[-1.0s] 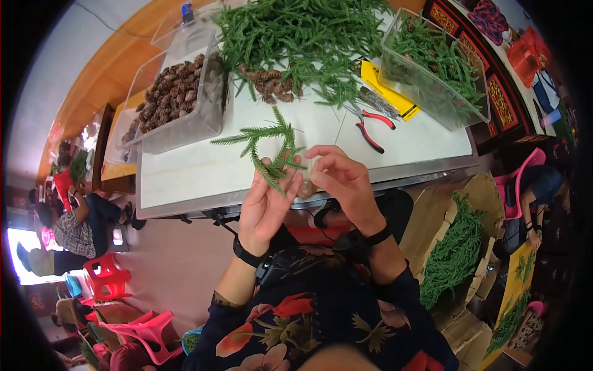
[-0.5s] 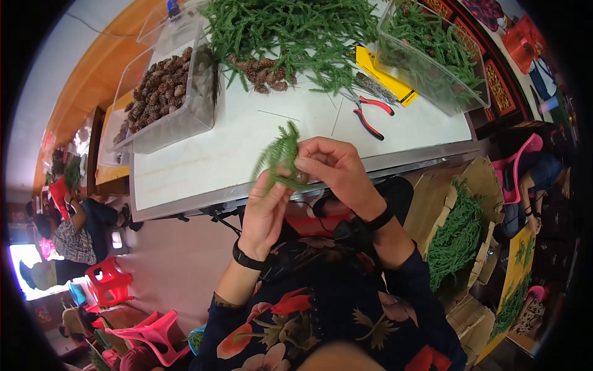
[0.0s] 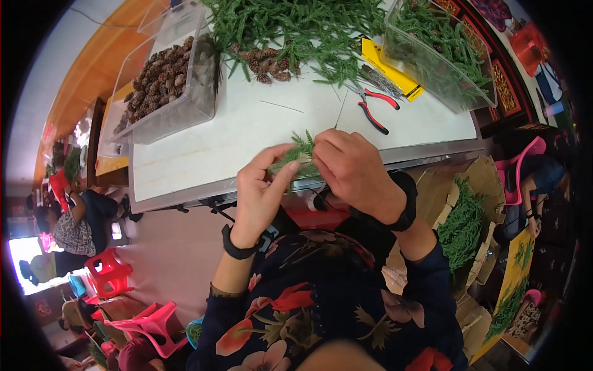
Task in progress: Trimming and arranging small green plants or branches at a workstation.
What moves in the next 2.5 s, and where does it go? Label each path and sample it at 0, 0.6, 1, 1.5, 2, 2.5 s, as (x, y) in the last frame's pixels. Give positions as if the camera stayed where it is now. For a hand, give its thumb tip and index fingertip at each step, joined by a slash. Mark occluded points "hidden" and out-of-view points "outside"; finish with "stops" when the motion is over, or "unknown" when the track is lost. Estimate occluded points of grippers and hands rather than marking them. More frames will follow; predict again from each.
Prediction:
small green pine sprig wreath: (298, 156) (297, 168) (291, 174) (276, 186) (266, 173) (266, 164)
left hand: (293, 167)/(292, 150) (282, 165)/(283, 153) (261, 171)/(267, 159) (253, 178)/(256, 164) (250, 175)/(247, 169) (251, 172)/(254, 167)
right hand: (320, 162)/(322, 156) (342, 180)/(347, 172) (331, 186)/(336, 181) (298, 195)/(303, 192) (280, 192)/(286, 188) (277, 177)/(283, 175)

